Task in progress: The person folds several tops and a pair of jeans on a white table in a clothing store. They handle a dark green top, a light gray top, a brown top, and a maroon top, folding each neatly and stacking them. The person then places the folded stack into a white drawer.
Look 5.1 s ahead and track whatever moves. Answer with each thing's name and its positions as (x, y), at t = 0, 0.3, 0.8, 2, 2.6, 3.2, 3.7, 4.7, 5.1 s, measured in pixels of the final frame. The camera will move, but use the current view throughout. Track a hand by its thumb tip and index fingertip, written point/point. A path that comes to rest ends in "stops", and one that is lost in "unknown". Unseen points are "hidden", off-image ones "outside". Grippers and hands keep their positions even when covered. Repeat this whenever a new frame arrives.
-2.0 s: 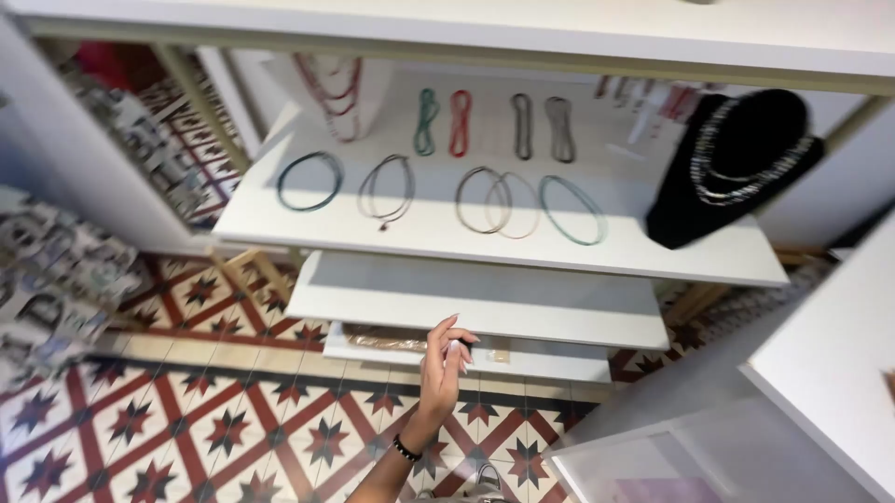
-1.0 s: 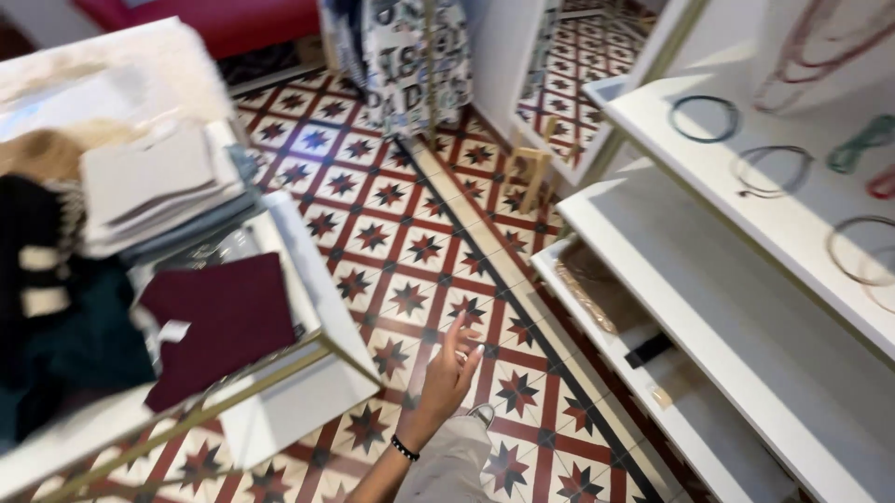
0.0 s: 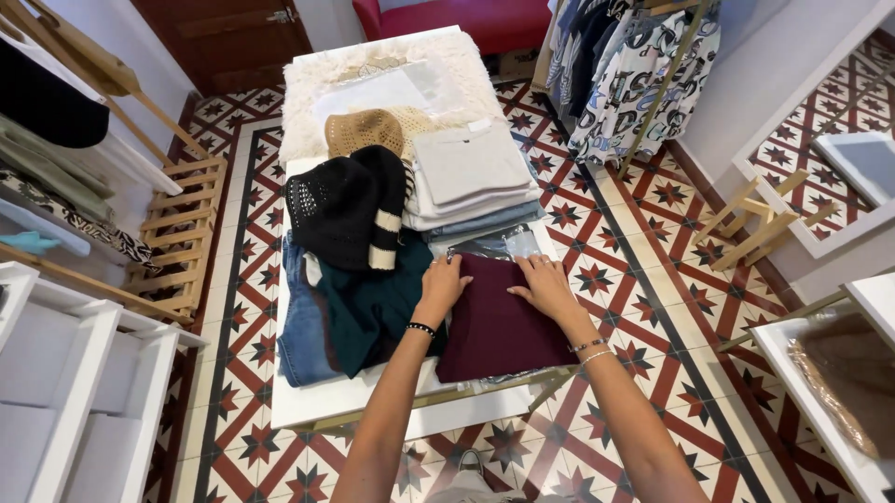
dark green sleeveless top: (371, 307) (371, 307) (371, 307) (371, 307) (371, 307) (364, 282) (321, 252) (317, 239) (443, 292)
pair of black knit hats, one with cream stripes: (350, 207) (350, 207) (350, 207) (329, 187) (292, 32) (319, 104) (329, 130) stops
left hand: (467, 277)/(460, 258) (455, 202)/(435, 196) (441, 177)/(423, 181) (333, 222)/(321, 209) (308, 152)/(288, 131) (328, 194)/(318, 184) (267, 151)/(253, 127) (207, 101)/(224, 58) (393, 136)/(389, 153)
right hand: (512, 287)/(516, 261) (497, 238)/(506, 222) (470, 188)/(491, 150) (322, 176)/(377, 173) (324, 51)/(337, 45) (326, 146)/(331, 127) (349, 193)/(355, 181) (417, 110)/(427, 110) (380, 207)/(379, 140)

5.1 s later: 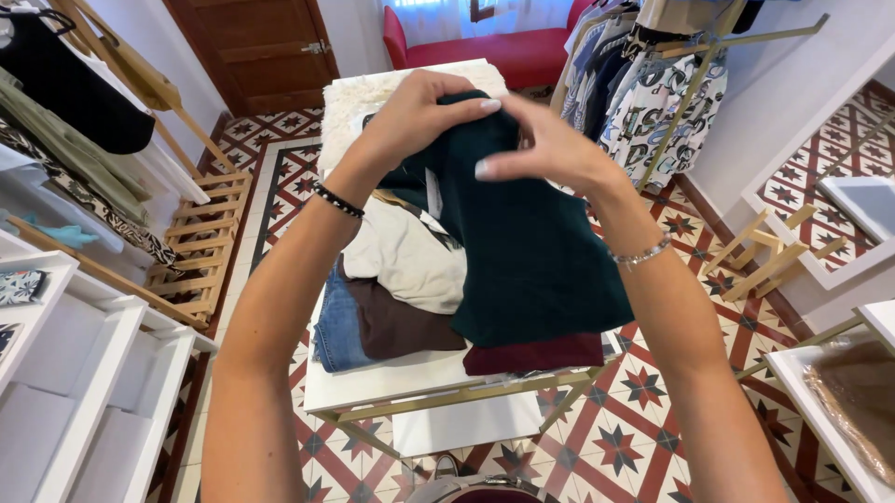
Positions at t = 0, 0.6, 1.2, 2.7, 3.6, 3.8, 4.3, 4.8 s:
dark green sleeveless top: (529, 245) (432, 218) (432, 235) (449, 302) (443, 283) stops
left hand: (497, 107)/(485, 125) (314, 97)/(323, 110) (283, 281)/(300, 272) (388, 383)/(388, 367) (468, 347)/(469, 313) (442, 343)/(427, 308) (453, 327)/(455, 317) (413, 278)/(410, 261)
right hand: (483, 165)/(473, 117) (607, 244)/(604, 240) (591, 278)/(590, 272) (534, 328)/(551, 336) (472, 351)/(470, 318) (508, 354)/(526, 314) (459, 333)/(464, 328) (602, 254)/(608, 258)

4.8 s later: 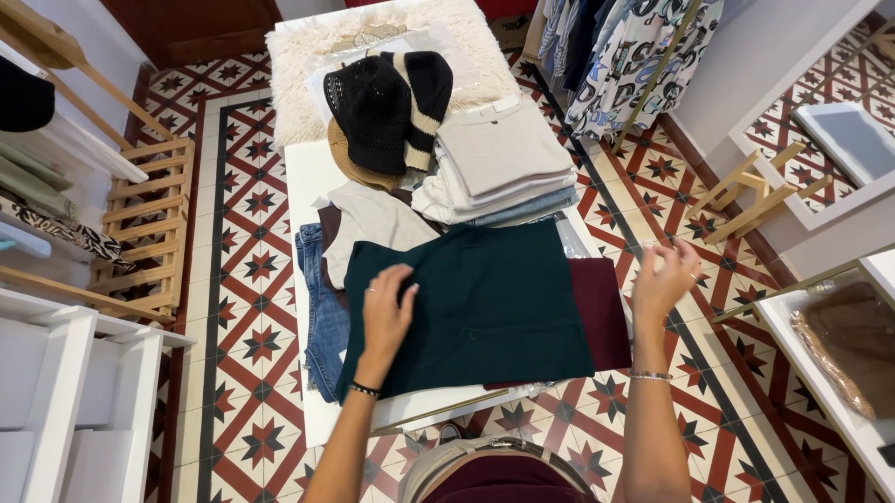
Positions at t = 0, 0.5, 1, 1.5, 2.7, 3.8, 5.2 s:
left hand: (418, 290)/(413, 271) (375, 268)/(366, 254) (353, 276)/(357, 266) (343, 270)/(347, 277) (468, 346)/(464, 339) (468, 345)/(467, 340) (470, 338)/(469, 337)
right hand: (629, 246)/(636, 250) (539, 240)/(549, 221) (560, 245)/(560, 234) (565, 306)/(563, 302) (479, 347)/(481, 340) stops

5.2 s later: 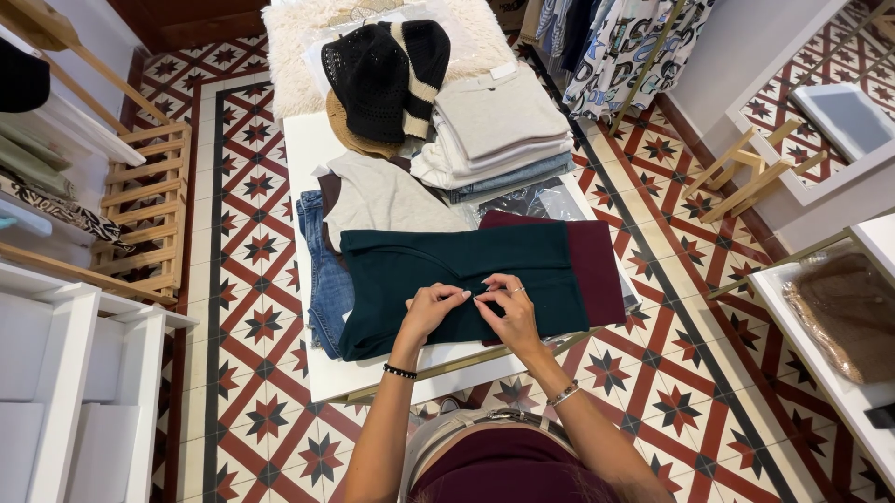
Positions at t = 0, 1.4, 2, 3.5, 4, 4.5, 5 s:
right hand: (478, 299)/(480, 298) (477, 300)/(478, 296) (476, 296)/(476, 296) (475, 298)/(480, 294) (481, 294)/(486, 295) (476, 296)/(483, 298) (551, 274)/(552, 284)

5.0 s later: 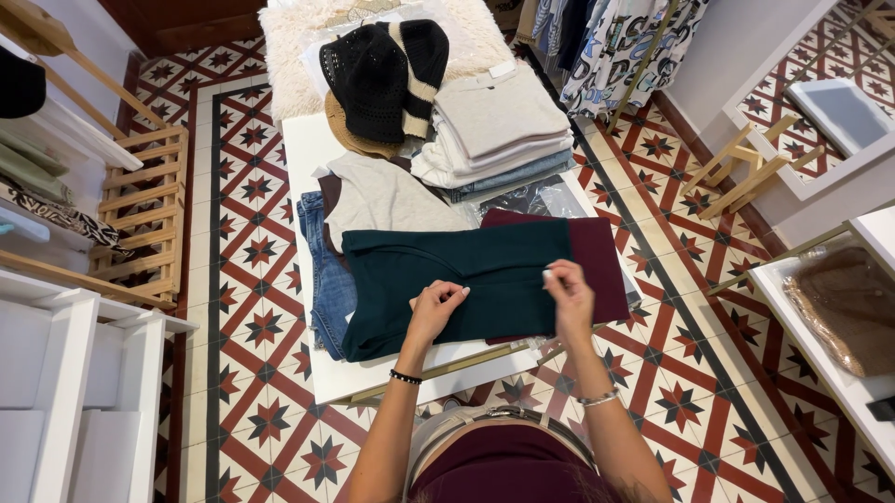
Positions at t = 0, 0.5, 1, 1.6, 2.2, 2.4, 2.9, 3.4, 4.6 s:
dark green sleeveless top: (456, 284) (456, 284) (456, 287) (426, 283) (420, 293) (416, 296) (409, 294) (436, 280) (534, 268)
light gray sleeveless top: (385, 198) (385, 198) (385, 198) (385, 198) (385, 198) (385, 198) (385, 198) (385, 198) (390, 220)
left hand: (471, 291)/(468, 293) (542, 351)/(538, 302) (548, 275)/(541, 245) (412, 269)/(411, 249) (414, 248)/(406, 221) (455, 249)/(449, 219) (442, 243)/(438, 229) (381, 249)/(381, 220) (321, 204)/(323, 206)
right hand: (552, 273)/(553, 282) (710, 299)/(747, 292) (554, 256)/(578, 236) (458, 268)/(457, 235) (449, 304)/(464, 272) (450, 320)/(476, 286) (446, 324)/(459, 300) (507, 265)/(507, 240) (432, 246)/(437, 231)

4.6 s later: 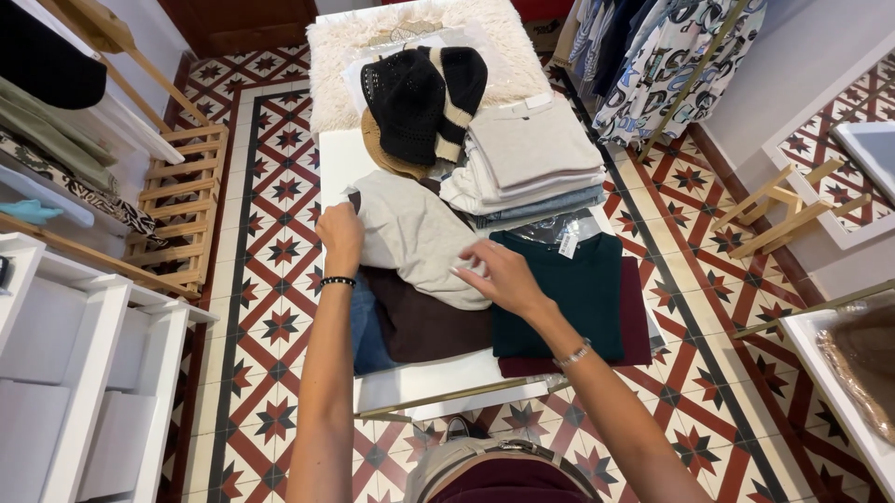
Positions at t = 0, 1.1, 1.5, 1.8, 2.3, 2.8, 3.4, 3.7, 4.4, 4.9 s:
light gray sleeveless top: (415, 238) (429, 208) (437, 221) (476, 190) (505, 206) (495, 284) (497, 297) (493, 292) (493, 280) (491, 279)
left hand: (350, 216)/(351, 218) (382, 149)/(392, 151) (346, 177)/(354, 171) (324, 175)/(340, 178) (264, 159)/(250, 157) (390, 225)/(369, 208) (512, 391)/(528, 367) (489, 346)/(491, 345) (394, 328)/(393, 323) (381, 310)/(364, 304)
right hand: (455, 271)/(461, 256) (478, 134)/(472, 126) (493, 126)/(492, 94) (584, 109)/(600, 105) (773, 98)/(829, 76) (598, 197)/(610, 170) (570, 383)/(544, 363) (590, 355)/(573, 340) (608, 305)/(609, 309) (602, 296)/(624, 286)

